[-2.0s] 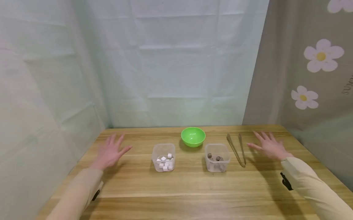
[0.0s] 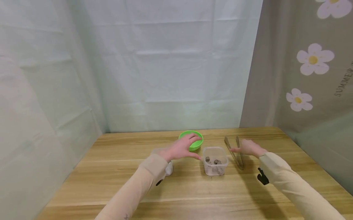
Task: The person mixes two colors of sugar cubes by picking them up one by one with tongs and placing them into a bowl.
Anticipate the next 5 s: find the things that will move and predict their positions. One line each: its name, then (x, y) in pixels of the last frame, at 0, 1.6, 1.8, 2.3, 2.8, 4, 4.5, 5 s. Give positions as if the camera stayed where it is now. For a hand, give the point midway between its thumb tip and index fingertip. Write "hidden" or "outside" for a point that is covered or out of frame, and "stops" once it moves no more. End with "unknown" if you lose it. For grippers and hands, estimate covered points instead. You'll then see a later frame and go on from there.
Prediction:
metal tongs: (236, 154) (238, 151) (239, 147) (234, 137) (230, 135) (224, 148) (221, 149) (220, 150)
left hand: (196, 150) (206, 156) stops
right hand: (230, 151) (233, 153) (234, 149) (230, 139) (228, 136) (224, 151) (221, 151) (220, 151)

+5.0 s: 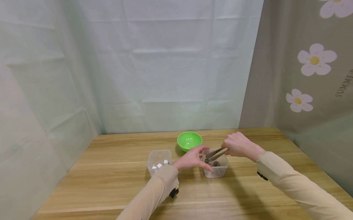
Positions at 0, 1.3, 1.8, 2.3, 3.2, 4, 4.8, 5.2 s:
metal tongs: (221, 152) (225, 151) (229, 148) (233, 144) (216, 130) (221, 131) (224, 152) (222, 155)
brown sugar cube: (207, 161) (209, 158) (212, 156) (215, 151) (200, 136) (188, 146) stops
right hand: (220, 153) (226, 154) (229, 150) (235, 145) (215, 131) (219, 133) (225, 153) (223, 157)

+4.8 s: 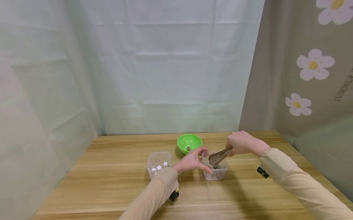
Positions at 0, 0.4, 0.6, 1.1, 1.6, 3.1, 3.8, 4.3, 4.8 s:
metal tongs: (223, 154) (221, 157) (220, 158) (221, 158) (226, 153) (213, 135) (228, 142) (226, 151) (223, 154)
brown sugar cube: hidden hidden hidden (209, 167) (210, 160) (191, 149) stops
right hand: (224, 155) (222, 159) (221, 160) (222, 159) (226, 154) (210, 137) (226, 144) (227, 154) (224, 154)

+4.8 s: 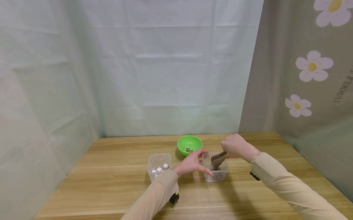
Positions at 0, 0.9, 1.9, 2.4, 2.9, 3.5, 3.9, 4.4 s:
metal tongs: (222, 156) (222, 154) (226, 138) (212, 137) (212, 136) (229, 139) (229, 146) hidden
brown sugar cube: (215, 167) (210, 162) (211, 142) (199, 141) (187, 150) stops
right hand: (224, 156) (222, 156) (223, 139) (210, 138) (210, 138) (227, 141) (229, 149) unknown

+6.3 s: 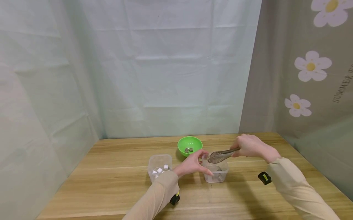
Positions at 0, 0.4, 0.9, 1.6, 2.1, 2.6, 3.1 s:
metal tongs: (226, 153) (231, 147) (229, 141) (215, 139) (216, 137) (227, 140) hidden
brown sugar cube: (210, 161) (212, 153) (211, 145) (200, 144) (190, 149) stops
right hand: (226, 155) (230, 149) (228, 142) (213, 140) (213, 139) (225, 142) unknown

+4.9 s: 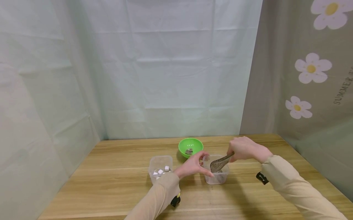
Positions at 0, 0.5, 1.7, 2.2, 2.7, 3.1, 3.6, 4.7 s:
metal tongs: (225, 160) (228, 156) (221, 138) (213, 138) (215, 137) (225, 140) (229, 150) (221, 164)
brown sugar cube: (212, 170) (213, 165) (205, 143) (198, 145) (194, 151) stops
right hand: (224, 162) (228, 157) (219, 139) (211, 139) (212, 139) (223, 141) (227, 151) (221, 169)

